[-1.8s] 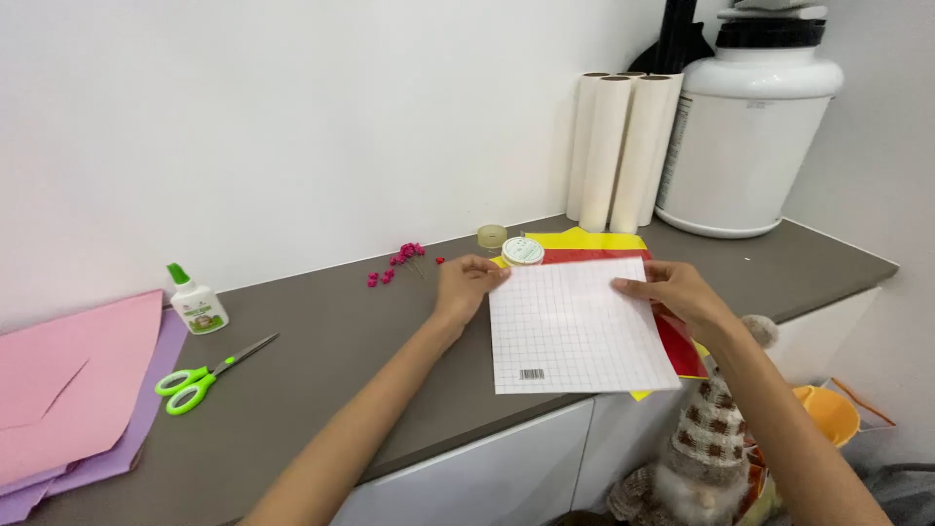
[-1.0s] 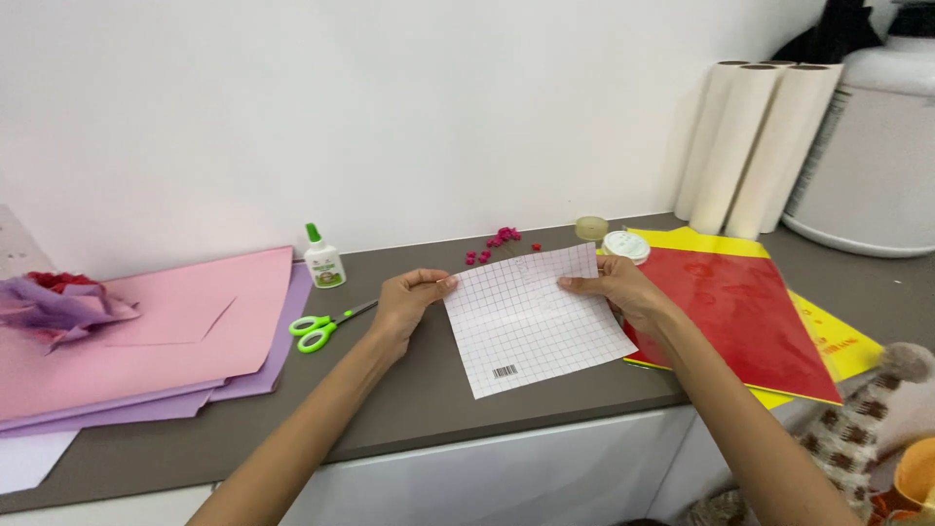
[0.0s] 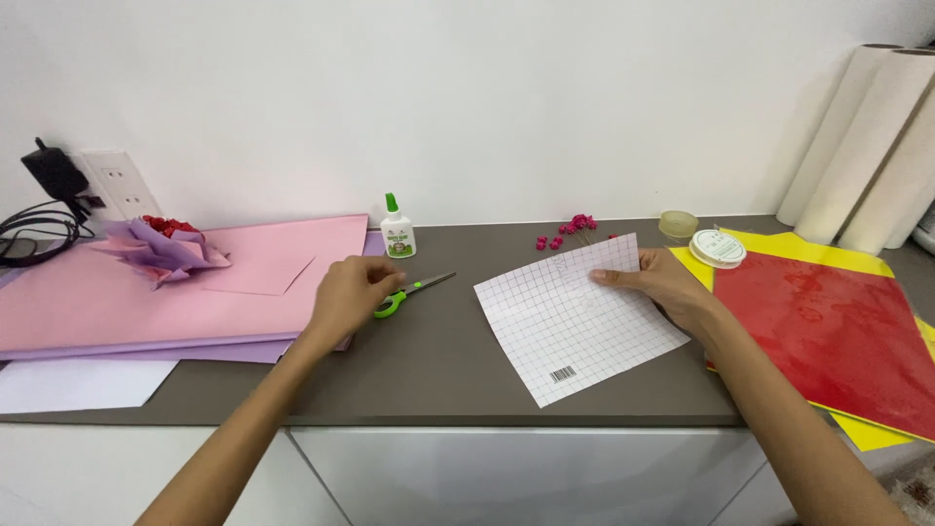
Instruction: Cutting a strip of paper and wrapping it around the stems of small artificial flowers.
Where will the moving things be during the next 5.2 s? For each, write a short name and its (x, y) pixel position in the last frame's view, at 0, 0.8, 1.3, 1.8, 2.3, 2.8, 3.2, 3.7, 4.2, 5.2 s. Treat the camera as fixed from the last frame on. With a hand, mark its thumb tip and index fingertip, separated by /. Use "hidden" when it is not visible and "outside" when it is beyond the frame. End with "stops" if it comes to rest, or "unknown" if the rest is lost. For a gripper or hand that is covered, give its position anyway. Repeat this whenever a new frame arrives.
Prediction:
green-handled scissors: (405, 292) (407, 281) (438, 272) (453, 293) stops
left hand: (401, 282)/(400, 281) (384, 298)/(377, 288) (434, 299)/(420, 286) (445, 316)/(427, 307) stops
right hand: (586, 275)/(592, 269) (590, 272)/(597, 264) (596, 271)/(604, 263) stops

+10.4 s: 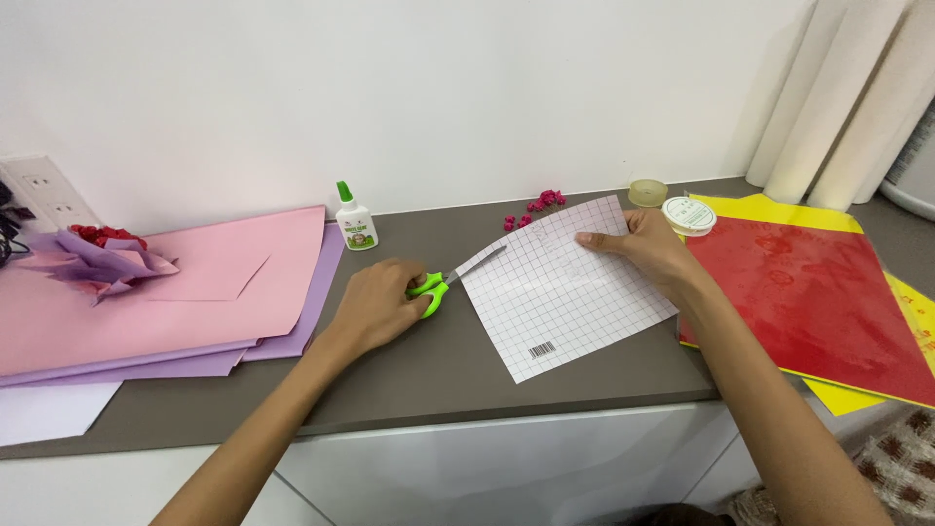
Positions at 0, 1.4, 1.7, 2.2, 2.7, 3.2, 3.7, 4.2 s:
green-handled scissors: (446, 282) (457, 279) (457, 279) (456, 278) (456, 279) (467, 285) (475, 281) (476, 279)
left hand: (427, 297)/(410, 302) (446, 296)/(428, 295) (447, 294)/(432, 293) (442, 295)/(426, 297) (444, 293)/(432, 296) (454, 303)/(435, 302) (464, 296)/(448, 298) (462, 299)/(445, 298)

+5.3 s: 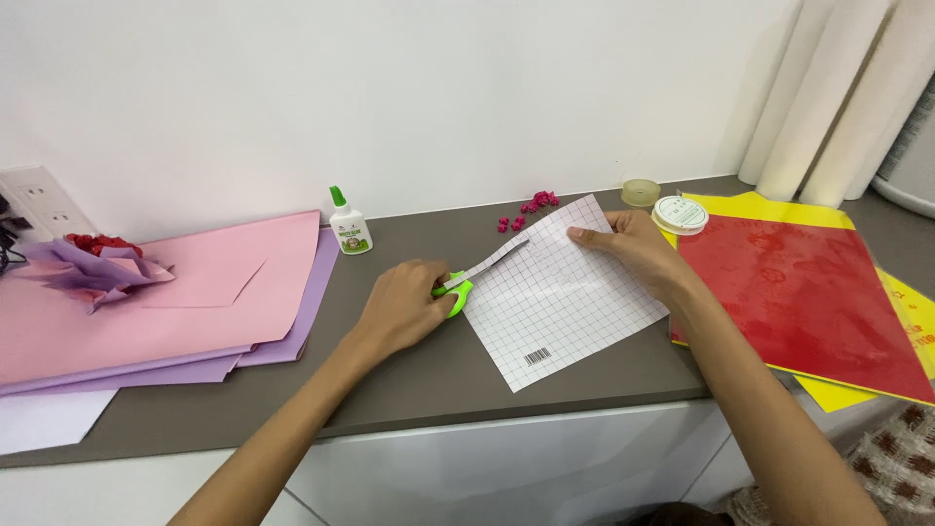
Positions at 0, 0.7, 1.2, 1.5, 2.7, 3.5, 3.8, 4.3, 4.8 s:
green-handled scissors: (467, 281) (471, 282) (480, 275) (486, 274) (484, 276) (484, 276) (488, 274) stops
left hand: (451, 297)/(437, 301) (453, 301)/(431, 305) (466, 296)/(447, 305) (471, 297)/(455, 300) (466, 295)/(454, 303) (469, 296)/(453, 302) (471, 295)/(456, 301) (475, 294)/(462, 297) (476, 295)/(469, 297)

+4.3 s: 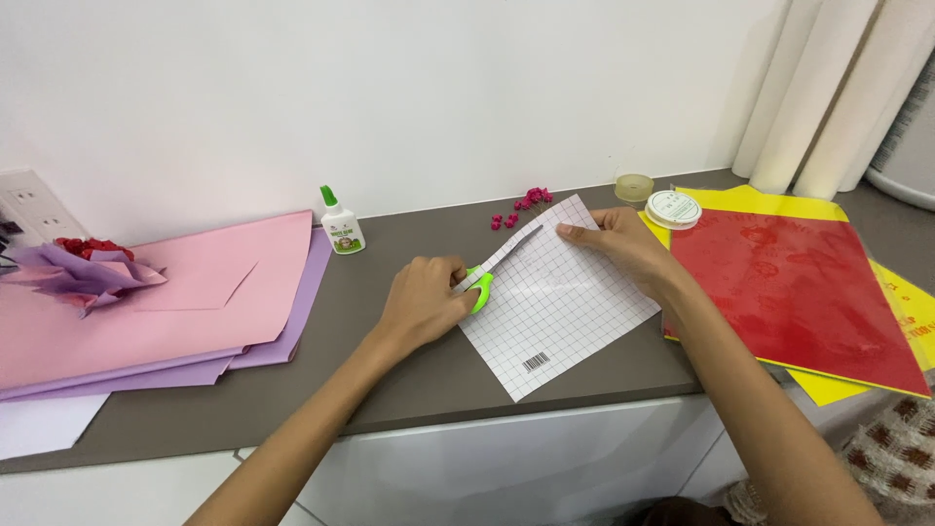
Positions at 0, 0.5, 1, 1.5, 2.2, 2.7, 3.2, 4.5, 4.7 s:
white grid-patterned paper sheet: (551, 298) (554, 302) (552, 300) (553, 301) (553, 305) (555, 306) (555, 306) (545, 320) (544, 319)
right hand: (555, 226)/(555, 233) (554, 235)/(555, 239) (556, 227)/(556, 234) (561, 224)/(554, 227) (558, 225)/(553, 229) (558, 225)/(551, 228) (557, 226)/(551, 227) (540, 236)/(537, 246) (542, 234)/(539, 245)

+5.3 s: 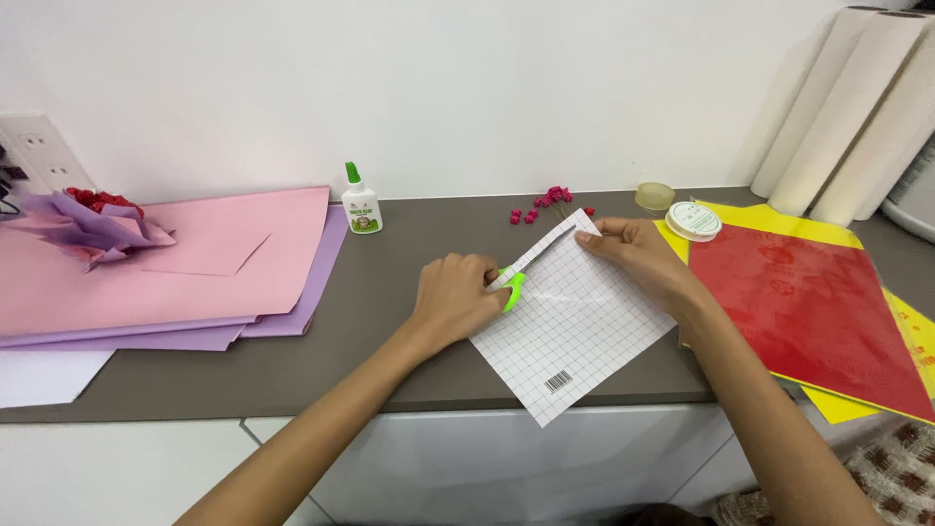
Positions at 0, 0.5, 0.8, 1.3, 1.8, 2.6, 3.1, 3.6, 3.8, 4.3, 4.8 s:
white grid-patterned paper sheet: (567, 317) (568, 317) (568, 320) (565, 328) stops

